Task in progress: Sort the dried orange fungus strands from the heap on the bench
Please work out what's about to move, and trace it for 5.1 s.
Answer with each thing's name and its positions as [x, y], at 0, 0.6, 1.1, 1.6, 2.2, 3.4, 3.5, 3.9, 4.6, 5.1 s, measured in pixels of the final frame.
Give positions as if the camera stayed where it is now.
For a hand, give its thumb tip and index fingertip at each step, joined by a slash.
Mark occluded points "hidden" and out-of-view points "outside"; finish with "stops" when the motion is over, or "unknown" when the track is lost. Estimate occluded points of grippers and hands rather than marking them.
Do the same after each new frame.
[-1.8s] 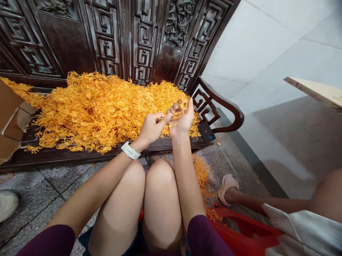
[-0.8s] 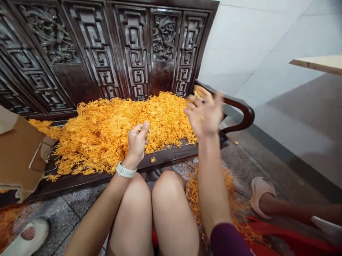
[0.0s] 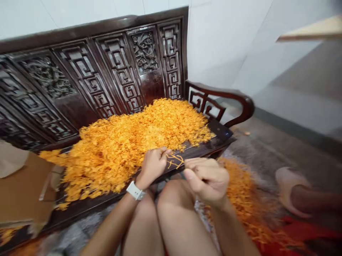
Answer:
branched orange strand sprig: [174, 160] [164, 159] [164, 153] [163, 140] [166, 153] [155, 148] [155, 147] [160, 154] [167, 149] [161, 146]
left hand: [168, 149]/[163, 159] [164, 150]/[159, 161] [163, 148]/[157, 165] [161, 145]/[164, 140] [166, 150]/[169, 151] [161, 144]/[164, 144] [161, 144]/[164, 139] [161, 142]/[164, 135] [176, 159]/[170, 142] [165, 144]/[162, 141]
right hand: [185, 173]/[204, 186] [182, 38]/[184, 26] [144, 129]/[146, 124] [161, 125]/[162, 132] [162, 127]/[168, 137] unknown

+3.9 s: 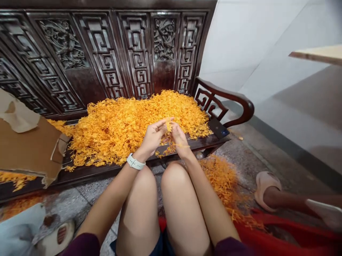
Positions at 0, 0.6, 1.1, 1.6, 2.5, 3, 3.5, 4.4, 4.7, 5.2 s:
branched orange strand sprig: [168, 135] [174, 133] [169, 129] [169, 136] [198, 136] [291, 208] [295, 171] [222, 129] [221, 125] [206, 128]
left hand: [172, 124]/[174, 120] [183, 139]/[179, 127] [175, 127]/[171, 125] [169, 118]/[168, 121] [206, 122]/[194, 133] unknown
right hand: [171, 127]/[163, 124] [179, 132]/[178, 127] [169, 136]/[169, 135] [174, 134]/[171, 136] [204, 137]/[196, 143] [340, 150]/[315, 162] [332, 129]/[315, 140] [274, 137]/[272, 128] [223, 123]/[222, 126] [212, 121]/[204, 129]

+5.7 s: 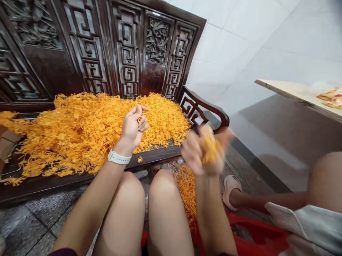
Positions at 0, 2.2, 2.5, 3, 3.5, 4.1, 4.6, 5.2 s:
left hand: [142, 102]/[145, 112] [121, 160]/[118, 160] [121, 162]/[117, 161] [121, 163]/[120, 161] [122, 164]/[120, 163] [124, 165]/[122, 166] [108, 135]/[91, 125] [108, 133]/[88, 125]
right hand: [212, 129]/[188, 135] [161, 175]/[161, 174] [159, 166]/[161, 164] [170, 170]/[172, 170] [179, 167]/[179, 169] [179, 132]/[174, 131] [116, 133]/[119, 132] [111, 126]/[119, 129]

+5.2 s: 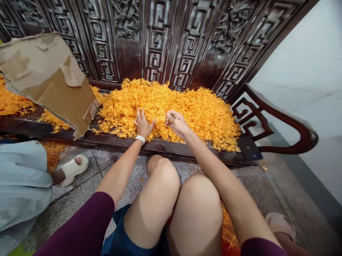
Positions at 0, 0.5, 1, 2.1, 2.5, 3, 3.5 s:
branched orange strand sprig: [167, 121] [190, 105] [286, 100] [266, 146] [219, 145] [225, 148] [223, 160]
left hand: [155, 119]/[143, 108] [156, 122]/[146, 109] [152, 121]/[144, 109] [255, 140]/[255, 143] [225, 117]/[225, 117] [218, 122]/[220, 127] [224, 140]/[220, 140]
right hand: [165, 112]/[169, 116] [195, 102]/[199, 103] [289, 110]/[316, 115] [273, 168]/[277, 164] [230, 154]/[226, 156] [254, 158]/[258, 154] [243, 164]/[233, 153]

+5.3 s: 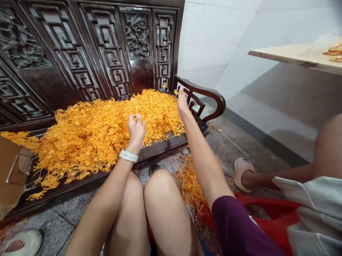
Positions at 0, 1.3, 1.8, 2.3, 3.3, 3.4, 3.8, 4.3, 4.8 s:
branched orange strand sprig: [137, 119] [152, 134] [128, 121] [139, 120] [164, 127] [166, 128] [166, 133] [140, 124] [132, 126]
left hand: [139, 117]/[139, 120] [146, 118]/[145, 121] [129, 117]/[130, 120] [140, 113]/[140, 116] [161, 129]/[163, 126] [165, 131]/[166, 128] [166, 123]/[166, 129] [144, 122]/[145, 124] [136, 117]/[138, 122]
right hand: [182, 90]/[175, 97] [165, 126]/[167, 133] [230, 144]/[213, 146] [158, 113]/[156, 124] [168, 105]/[170, 108] [171, 105]/[171, 113] [178, 116]/[178, 125] [168, 157]/[173, 169] [173, 120]/[170, 124]

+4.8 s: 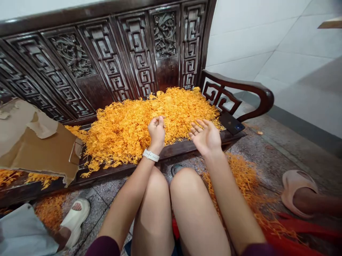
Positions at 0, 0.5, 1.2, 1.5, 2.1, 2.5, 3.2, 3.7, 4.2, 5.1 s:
branched orange strand sprig: [159, 121] [171, 129] [167, 121] [183, 132] [165, 126] [168, 126] [189, 140] [158, 125] [172, 128] [156, 117]
left hand: [163, 112]/[164, 117] [172, 115]/[172, 120] [172, 116]/[166, 128] [185, 129]/[185, 133] [169, 121]/[169, 125] [174, 121]/[173, 125] [182, 129]/[183, 130] [161, 119]/[163, 120] [174, 126]/[178, 124] [158, 111]/[162, 116]
right hand: [202, 116]/[199, 120] [176, 134]/[176, 138] [190, 130]/[190, 127] [186, 126]/[190, 122] [227, 184]/[196, 175] [200, 134]/[195, 135] [206, 120]/[206, 119] [240, 216]/[209, 191] [194, 126]/[200, 108] [225, 98]/[218, 98]

